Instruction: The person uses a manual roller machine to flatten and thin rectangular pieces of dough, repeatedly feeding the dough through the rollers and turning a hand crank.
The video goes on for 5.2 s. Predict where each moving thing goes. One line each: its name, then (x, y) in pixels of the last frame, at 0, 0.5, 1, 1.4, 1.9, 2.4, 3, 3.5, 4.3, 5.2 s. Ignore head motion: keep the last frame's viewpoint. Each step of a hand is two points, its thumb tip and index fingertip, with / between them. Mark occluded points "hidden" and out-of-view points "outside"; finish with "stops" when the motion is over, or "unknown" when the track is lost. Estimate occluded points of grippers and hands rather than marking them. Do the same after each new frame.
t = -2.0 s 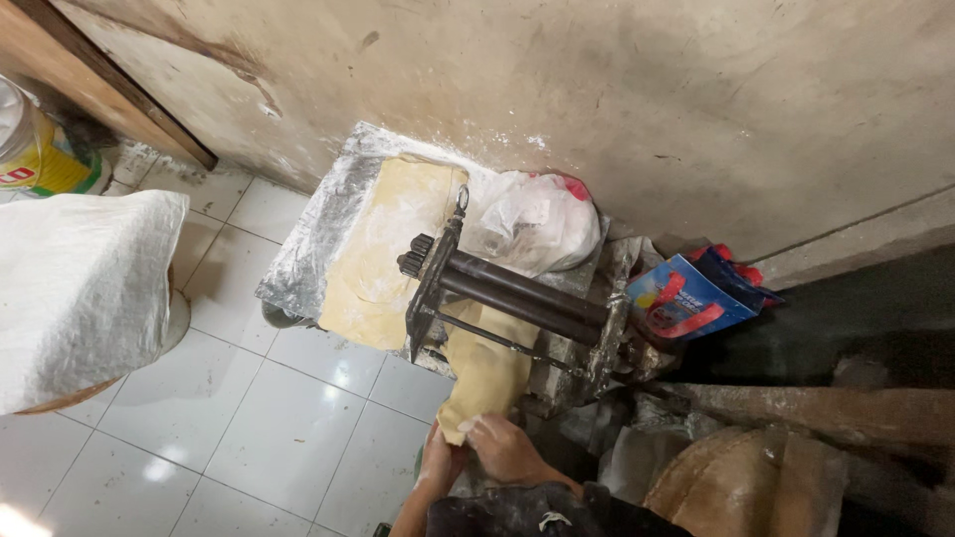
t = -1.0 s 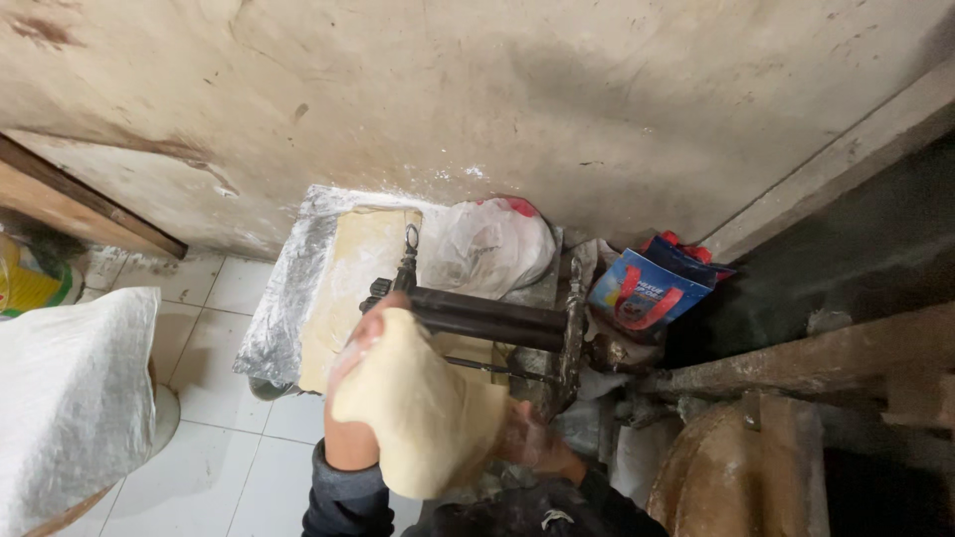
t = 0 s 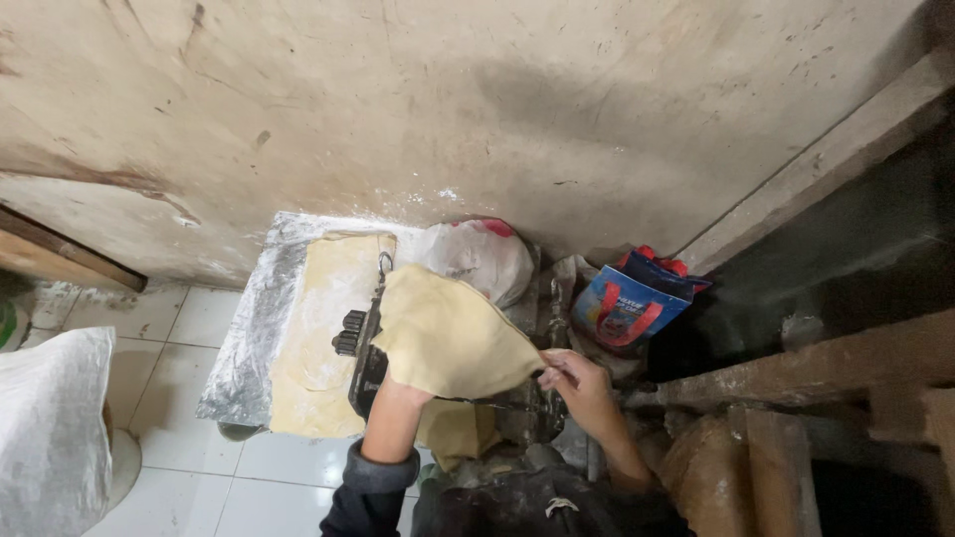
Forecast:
long yellow dough sheet: (448, 336) (476, 313) (464, 330) (458, 408) (459, 414) (467, 425) (464, 435) (459, 428) (454, 437) (447, 440)
metal hand crank of the dough roller: (627, 391) (614, 432) (664, 467) (676, 384) (659, 314) (606, 388) (636, 319) (690, 419) (680, 349) (675, 338)
left hand: (453, 320)/(456, 305) (477, 287)/(483, 282) (477, 328)/(489, 324) (445, 452)/(460, 449) (426, 401)/(430, 396) (428, 422)/(437, 409) (460, 428)/(463, 406) (463, 472)/(462, 456) (437, 496)/(445, 486) (426, 504)/(433, 484)
right hand: (549, 368)/(539, 355) (593, 438)/(605, 438) (636, 463)/(641, 450) (658, 378)/(656, 374) (633, 316)/(642, 309) (584, 388)/(582, 383) (619, 314)/(628, 323) (666, 392)/(675, 408) (664, 335)/(665, 347) (655, 318)/(654, 324)

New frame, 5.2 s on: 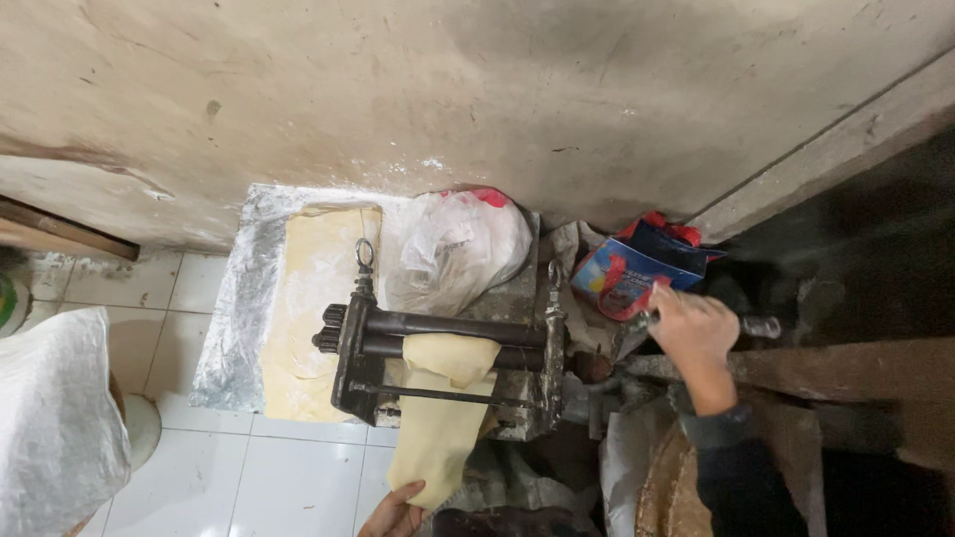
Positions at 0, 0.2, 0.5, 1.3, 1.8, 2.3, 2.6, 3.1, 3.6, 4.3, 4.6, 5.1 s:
long yellow dough sheet: (442, 415) (435, 413) (442, 401) (437, 414) (437, 420) (442, 419) (422, 419) (258, 496) (118, 489) (267, 275) (330, 285) (336, 283)
metal hand crank of the dough roller: (679, 319) (634, 272) (608, 346) (600, 323) (664, 450) (603, 332) (601, 411) (604, 351) stops
left hand: (423, 480)/(430, 457) (417, 488)/(427, 471) (413, 496)/(419, 472) (415, 480)/(426, 470) (416, 490)/(421, 459) (407, 468)/(415, 452) (389, 459)/(391, 430) (236, 507)/(239, 472) (88, 495)/(98, 457) (306, 215)/(303, 212) (318, 199)/(329, 192) (308, 332)/(293, 323)
right hand: (658, 294)/(657, 301) (618, 267)/(617, 269) (588, 346)/(599, 341) (576, 315)/(576, 317) (644, 421)/(648, 426) (598, 296)/(599, 296) (594, 398)/(603, 383) (232, 497)/(244, 434) (175, 486)/(177, 444) (291, 199)/(288, 182) (435, 211)/(442, 210) (449, 276)/(454, 274)

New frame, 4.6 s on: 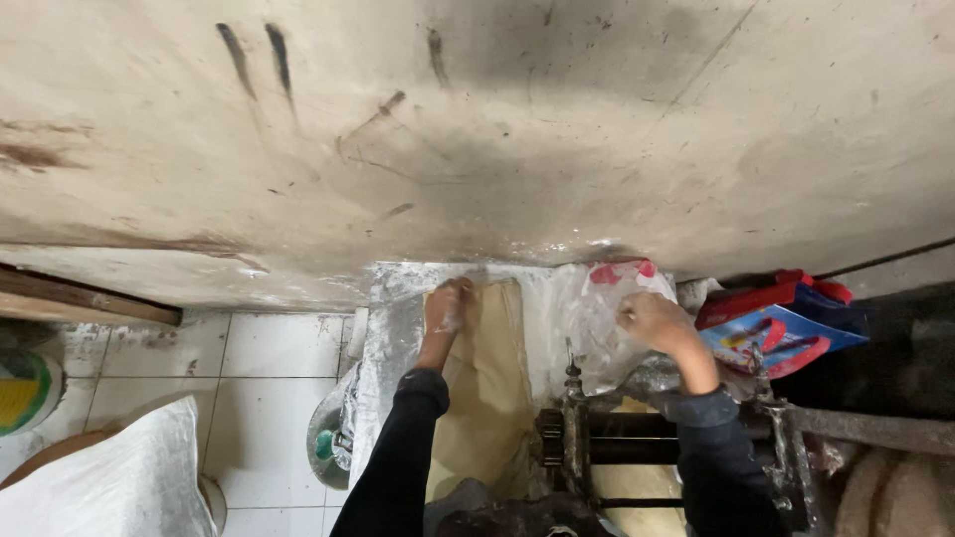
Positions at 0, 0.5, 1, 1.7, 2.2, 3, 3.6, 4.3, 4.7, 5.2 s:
long yellow dough sheet: (480, 388) (481, 382) (468, 407) (465, 429) (462, 416) (454, 418) (446, 409) (469, 408) (470, 421) (470, 421)
left hand: (460, 295)/(470, 287) (463, 442)/(442, 431) (457, 487)/(451, 477) (460, 525)/(464, 521) (456, 533)/(464, 525) (457, 534)/(470, 525) (468, 532)/(479, 516) (436, 499)/(446, 504) outside/(438, 529) (534, 527)/(539, 526)
right hand: (615, 317)/(616, 313) (598, 369)/(598, 365) (596, 366)/(596, 359) (538, 325)/(536, 313) (445, 468)/(449, 431) (460, 325)/(471, 304) (448, 309)/(471, 289) (446, 488)/(446, 454) outside outside/(628, 505)

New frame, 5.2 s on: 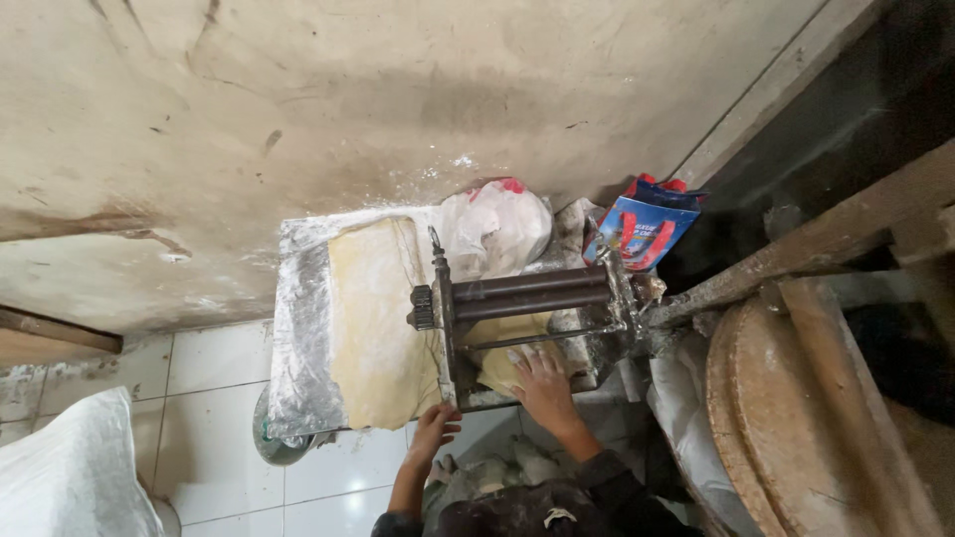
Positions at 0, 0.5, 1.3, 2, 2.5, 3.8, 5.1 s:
smaller yellow dough piece: (510, 351) (520, 387) (554, 270) (548, 271) (539, 336) (545, 333) (545, 326)
metal hand crank of the dough roller: (652, 294) (652, 294) (672, 317) (733, 345) (664, 219) (647, 307) (722, 249)
left hand: (449, 406)/(457, 409) (498, 435)/(516, 441) (549, 288)/(537, 267) (544, 305)/(535, 289) (500, 362)/(500, 354) (507, 332)/(503, 320) (512, 335)/(506, 319)
right hand: (512, 388)/(512, 353) (513, 416)/(518, 403) (661, 307)/(668, 285) (710, 322)/(723, 333) (652, 216)/(648, 217) (632, 324)/(645, 324) (709, 222)/(712, 242)

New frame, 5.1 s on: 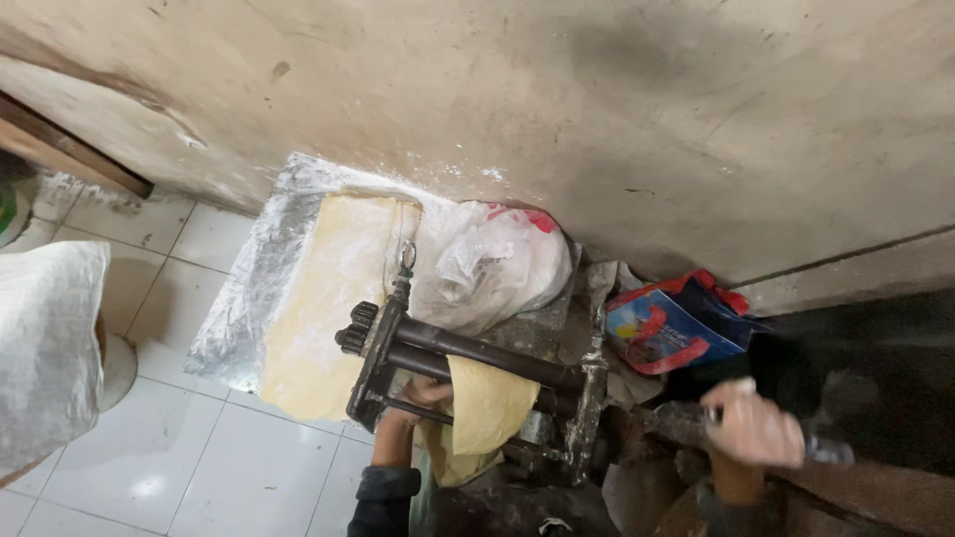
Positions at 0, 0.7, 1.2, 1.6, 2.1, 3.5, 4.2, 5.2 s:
smaller yellow dough piece: (488, 403) (487, 399) (491, 395) (493, 386) (496, 386) (470, 429) (453, 484) (286, 268)
metal hand crank of the dough roller: (734, 425) (714, 517) (628, 411) (716, 529) (624, 424) (707, 524) (652, 450) (612, 431)
left hand: (458, 386)/(463, 366) (461, 391)/(465, 371) (466, 398)/(468, 384) (463, 388)/(468, 373) (491, 404)/(491, 383) (500, 478)/(508, 470) (418, 501)/(461, 466) (251, 267)/(276, 264)
right hand: (736, 389)/(726, 413) (665, 472)/(687, 474) (593, 419)/(600, 420) (685, 503)/(699, 503) (594, 429)/(611, 444) (666, 513)/(678, 488) (641, 443)/(652, 424) (287, 316)/(294, 309)

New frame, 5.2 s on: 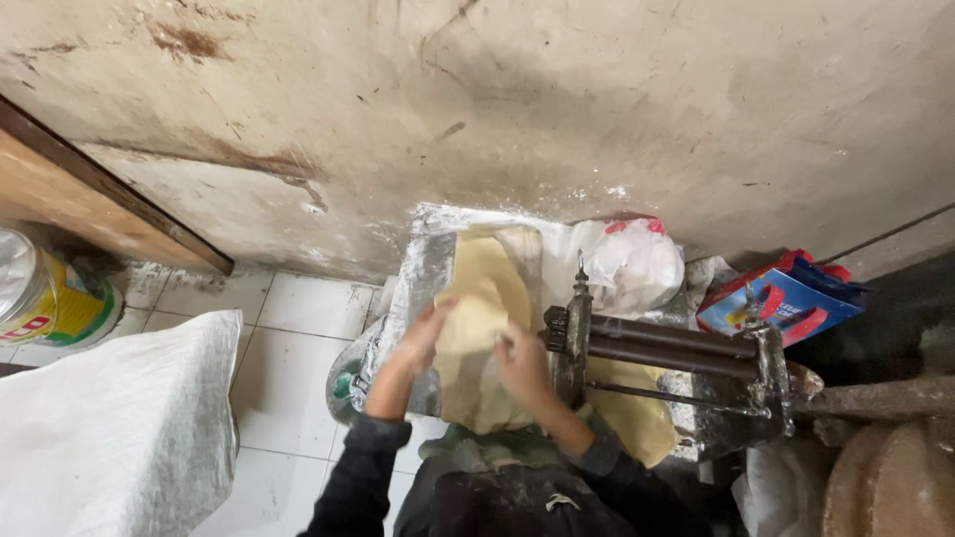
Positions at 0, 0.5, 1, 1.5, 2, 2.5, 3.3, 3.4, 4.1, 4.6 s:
smaller yellow dough piece: (480, 298) (476, 346) (479, 349) (490, 338) (479, 344) (472, 340) (581, 341) (630, 317) (677, 308) (665, 398)
metal hand crank of the dough roller: (806, 385) (806, 385) (806, 385) (806, 385) (806, 385) (806, 385) (806, 385) (806, 385) (816, 491) (950, 427)
left hand: (452, 301)/(456, 300) (460, 344)/(462, 336) (468, 284)/(463, 280) (471, 282)/(456, 265) (466, 392)/(464, 358) (432, 393)/(429, 384) (527, 311)/(557, 302) (590, 292)/(615, 288) (660, 269)/(673, 274) (655, 418)/(653, 398)
right hand: (497, 338)/(495, 332) (493, 376)/(492, 360) (489, 372)/(497, 351) (505, 371)/(514, 350) (499, 394)/(523, 366) (482, 393)/(480, 392) (705, 409)/(712, 400) (801, 400)/(808, 391) (777, 485)/(795, 484) (914, 389)/(928, 412)

